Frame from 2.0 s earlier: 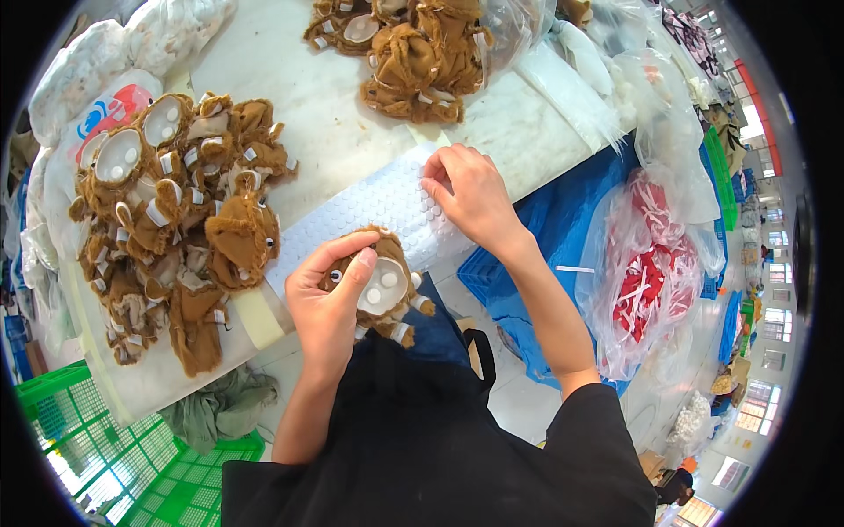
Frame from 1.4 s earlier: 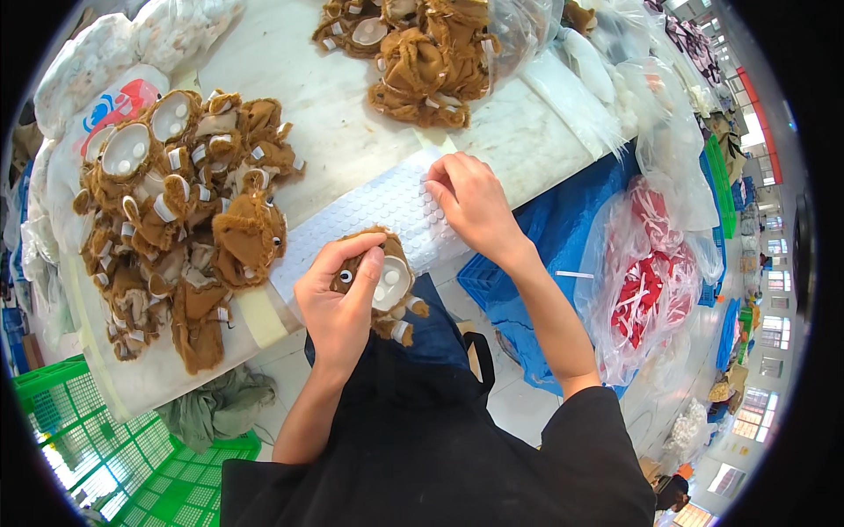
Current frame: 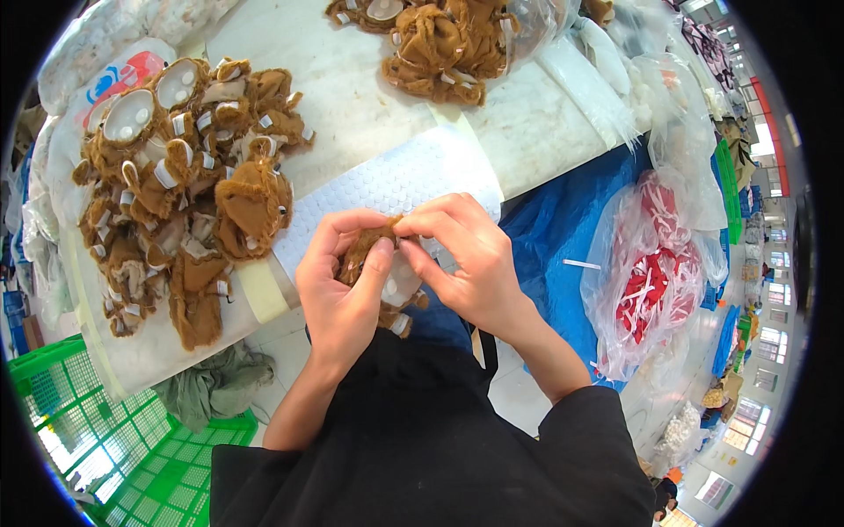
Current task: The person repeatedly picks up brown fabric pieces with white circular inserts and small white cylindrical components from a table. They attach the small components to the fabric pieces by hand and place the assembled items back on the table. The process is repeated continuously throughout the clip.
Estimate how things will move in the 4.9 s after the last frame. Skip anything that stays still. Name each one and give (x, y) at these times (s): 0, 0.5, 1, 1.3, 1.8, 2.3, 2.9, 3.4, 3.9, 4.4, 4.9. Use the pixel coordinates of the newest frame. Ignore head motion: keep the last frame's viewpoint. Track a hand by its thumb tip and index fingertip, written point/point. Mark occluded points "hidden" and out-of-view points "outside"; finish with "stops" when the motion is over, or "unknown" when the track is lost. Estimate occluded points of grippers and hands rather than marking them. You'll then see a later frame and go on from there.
brown plush toy skin with white insert: (378, 270) (155, 190) (182, 202) (224, 197) (187, 233) stops
brown plush toy skin with white insert: (373, 12) (373, 12) (373, 12) (367, 0) (324, 27) (410, 169) (436, 282) (424, 283) (396, 262) (385, 265) (388, 269)
left hand: (385, 243)/(379, 219) (151, 175)/(126, 156) (168, 200)/(120, 165) (208, 203)/(164, 158) (282, 237)/(260, 186) (392, 251)/(378, 166) (416, 268)/(398, 216) (411, 271)/(410, 248) (374, 255)/(377, 227) (355, 247)/(365, 224) (366, 248)/(373, 224)
right hand: (408, 246)/(403, 228) (479, 172)/(474, 173) (415, 113)/(411, 97) (362, 22)/(366, 6) (334, 16)/(341, 19) (446, 151)/(434, 142) (443, 243)/(439, 214) (434, 249)/(436, 226) (430, 155)/(439, 150) (436, 155)/(444, 150) (430, 190)/(424, 171)

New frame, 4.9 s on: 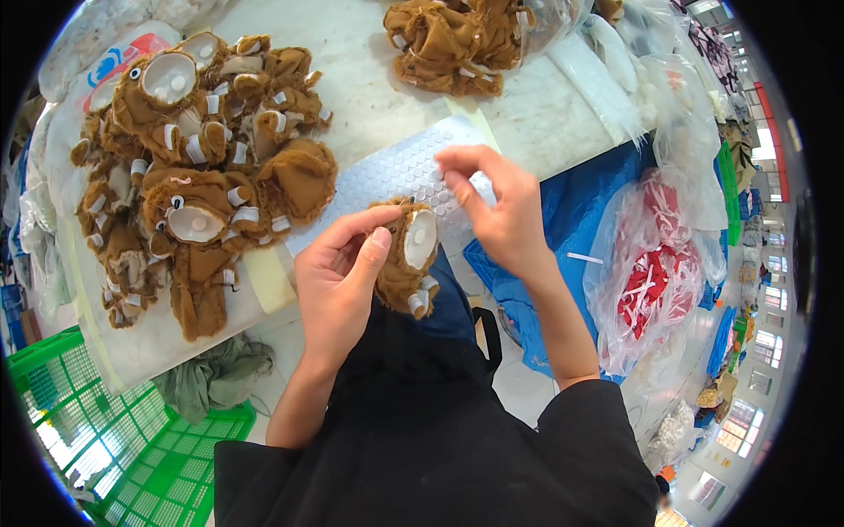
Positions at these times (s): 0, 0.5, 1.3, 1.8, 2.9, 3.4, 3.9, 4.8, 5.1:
brown plush toy skin with white insert: (407, 254) (410, 267) (407, 274) (439, 252) (423, 271) (403, 261) (400, 262) (416, 263) (415, 268)
small white eye ring: (439, 165) (417, 226) (403, 238) (395, 237) hidden hidden hidden hidden hidden
left hand: (385, 233)/(391, 209) (398, 236)/(405, 211) (392, 237)/(402, 216) (382, 236)/(396, 219) (402, 241)/(408, 226) (384, 227)/(384, 201) (383, 227)/(383, 205) (408, 230)/(410, 205) (405, 234)/(407, 208)
right hand: (448, 177)/(444, 157) (426, 233)/(420, 218) (410, 250)/(408, 233) (461, 223)/(459, 216) (420, 252)/(420, 209) (444, 135)/(445, 127) (450, 142)/(453, 135) (431, 234)/(427, 220) (426, 243)/(424, 221)

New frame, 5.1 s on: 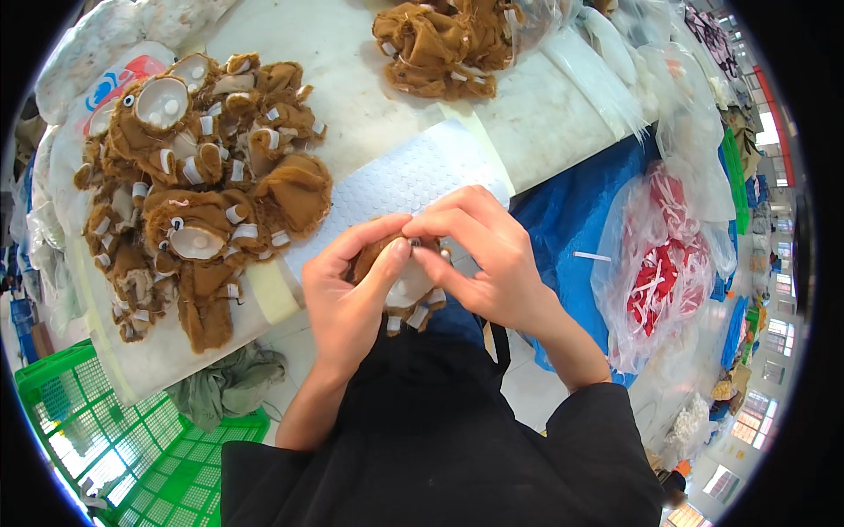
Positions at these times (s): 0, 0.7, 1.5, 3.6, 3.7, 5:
brown plush toy skin with white insert: (409, 279) (122, 196) stops
brown plush toy skin with white insert: (425, 40) (425, 40) (439, 41) (412, 273) (412, 274) (409, 281)
left hand: (402, 244)/(403, 218) (77, 227)/(53, 210) (162, 224)/(111, 187) (405, 256)/(410, 231) stops
right hand: (423, 252)/(419, 231) (481, 185)/(478, 186) (453, 58)/(461, 43) (459, 192)/(467, 187) (460, 191)/(468, 186) (437, 255)/(436, 242)

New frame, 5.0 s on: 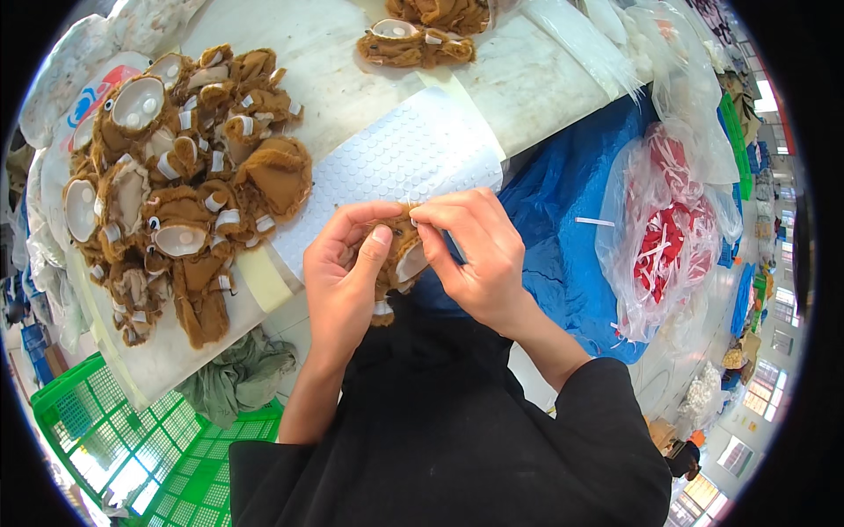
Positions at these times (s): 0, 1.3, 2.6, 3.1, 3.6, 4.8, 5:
brown plush toy skin with white insert: (397, 257) (400, 258) (392, 257) (387, 251) (388, 248) (377, 238) (385, 238)
small white eye ring: hidden hidden hidden hidden hidden (442, 155) (430, 172)
left hand: (386, 229)/(394, 210) (399, 237)/(389, 211) (374, 249)/(402, 249) (370, 230)/(385, 210) (379, 232)/(388, 211) (363, 208)/(369, 191) (375, 209)/(377, 191)
right hand: (425, 227)/(421, 213) (420, 245)/(421, 231) (405, 270)/(396, 239) (446, 170)/(452, 154) (439, 155)/(444, 150) (448, 158)/(454, 146) (437, 178)/(435, 154)

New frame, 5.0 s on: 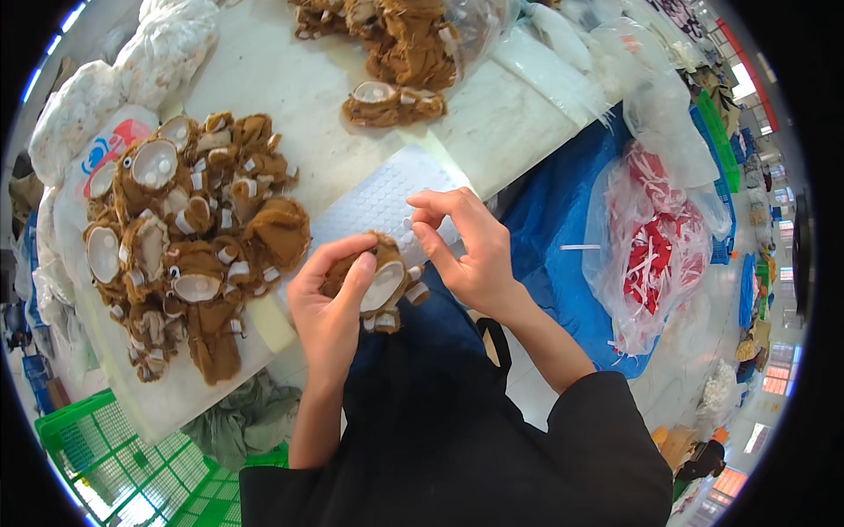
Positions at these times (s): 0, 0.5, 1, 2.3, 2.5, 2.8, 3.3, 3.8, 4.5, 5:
brown plush toy skin with white insert: (377, 282) (376, 281) (377, 283) (378, 289) (100, 322) (90, 243) (109, 239) (98, 240) stops
brown plush toy skin with white insert: hidden hidden hidden hidden hidden hidden hidden hidden (380, 25) (385, 64)
brown plush toy skin with white insert: (392, 105) (392, 105) (392, 105) (392, 105) (392, 105) (392, 105) (392, 105) (392, 105) (392, 105) (452, 162)
bunch of brown plush toy skins: (411, 46) (411, 46) (411, 46) (411, 46) (411, 46) (411, 46) (411, 46) (411, 46) (391, 64) (409, 117)
small white eye ring: (411, 221) (387, 254) (391, 258) (389, 274) hidden hidden hidden hidden hidden hidden
left hand: (367, 257)/(368, 241) (381, 260)/(374, 242) (384, 266)/(376, 243) (369, 275)/(353, 245) (103, 291)/(97, 247) (69, 227)/(75, 225) (96, 235)/(97, 208) (120, 247)/(111, 231) (93, 298)/(59, 258) (407, 294)/(373, 237)
right hand: (418, 226)/(414, 206) (411, 259)/(399, 252) (409, 264)/(403, 255) (417, 277)/(415, 246) (458, 225)/(455, 210) (471, 209)/(462, 218) (478, 190)/(480, 210) (428, 121)/(426, 69) (390, 70)/(381, 43) (414, 121)/(406, 82)

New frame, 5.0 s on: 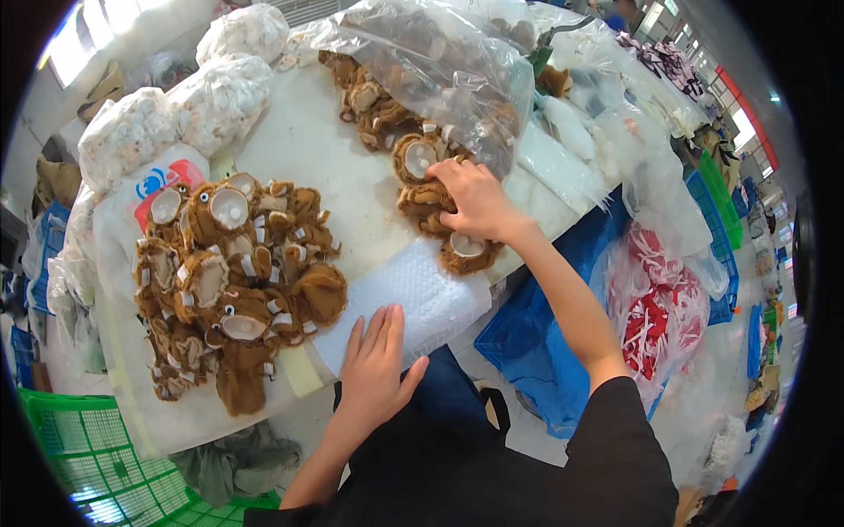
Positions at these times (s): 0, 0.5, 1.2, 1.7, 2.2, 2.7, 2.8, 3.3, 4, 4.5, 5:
brown plush toy skin with white insert: (419, 158) (412, 167) (410, 323) (406, 342) (406, 350) (403, 363) (405, 361) (401, 359) stops
bunch of brown plush toy skins: (435, 207) (458, 200) (444, 196) stops
small white eye ring: hidden hidden hidden hidden hidden hidden hidden (446, 286) (409, 327) (403, 331) (400, 337)
left hand: (422, 360)/(399, 309) (436, 342)/(415, 294) (408, 351)/(397, 318) (403, 346)/(397, 333) (395, 340)/(391, 331) (384, 343)/(394, 341) (386, 341)/(395, 338) (377, 337)/(386, 337) (391, 328)/(394, 328) (396, 328)/(396, 327) (387, 334)/(396, 331)
right hand: (439, 211)/(436, 176) (407, 182)/(423, 168) (412, 341)/(423, 343) (432, 342)/(433, 325) (440, 293)/(444, 284) (443, 289)/(448, 283) (443, 287)/(448, 282) (448, 293)/(451, 281) (414, 333)/(412, 321) (413, 337)/(410, 325) (408, 346)/(409, 319)

